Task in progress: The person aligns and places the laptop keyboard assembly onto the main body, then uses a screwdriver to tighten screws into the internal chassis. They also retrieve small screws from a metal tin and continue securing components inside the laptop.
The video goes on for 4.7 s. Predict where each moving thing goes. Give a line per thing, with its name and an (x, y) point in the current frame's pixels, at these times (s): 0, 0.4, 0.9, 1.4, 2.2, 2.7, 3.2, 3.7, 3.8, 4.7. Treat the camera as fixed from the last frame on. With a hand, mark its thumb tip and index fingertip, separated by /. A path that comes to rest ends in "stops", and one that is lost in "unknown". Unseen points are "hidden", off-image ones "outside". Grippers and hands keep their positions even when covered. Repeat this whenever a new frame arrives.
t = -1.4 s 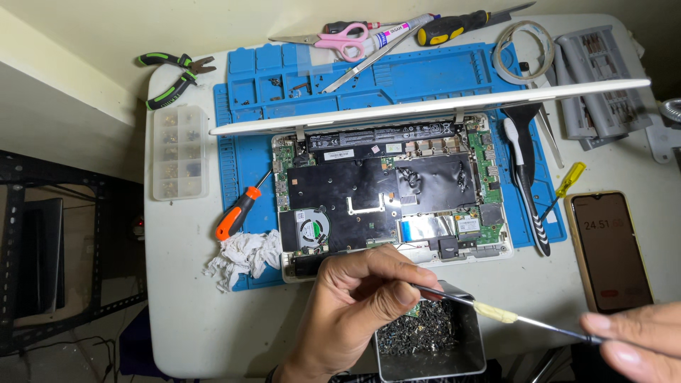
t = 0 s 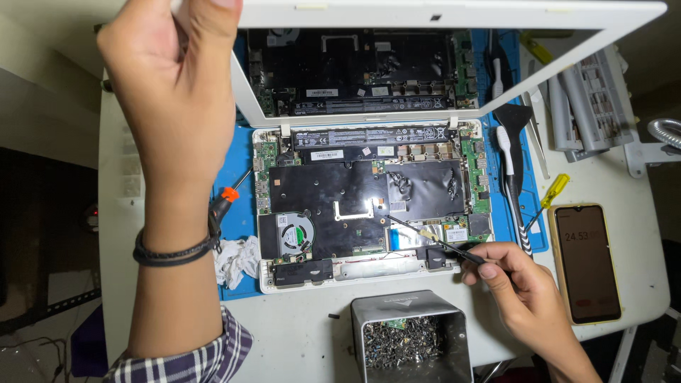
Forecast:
thin black-handled screwdriver with yellow tape: (442, 244) (556, 195) (560, 157) (557, 153) (549, 142) (542, 140) (538, 147) (537, 147) (538, 144) (482, 305)
white laptop with exposed internals: (372, 160) (370, 156) (361, 150) (360, 149) (362, 149) (368, 156) (369, 163) (375, 166) (376, 164) (405, 176)
left hand: outside/(207, 34) outside/(171, 29) outside/(163, 41) outside/(173, 40) outside/(178, 32) outside/(171, 41) outside/(191, 19) outside/(177, 35) outside/(191, 25) (271, 208)/(247, 153)
right hand: (486, 266)/(471, 257) (631, 217)/(609, 199) (659, 160)/(608, 149) (657, 155)/(600, 146) (575, 133)/(600, 104) (556, 125)/(591, 118) (571, 127)/(603, 137) (602, 117)/(591, 146) (600, 112)/(594, 156) (516, 321)/(509, 309)

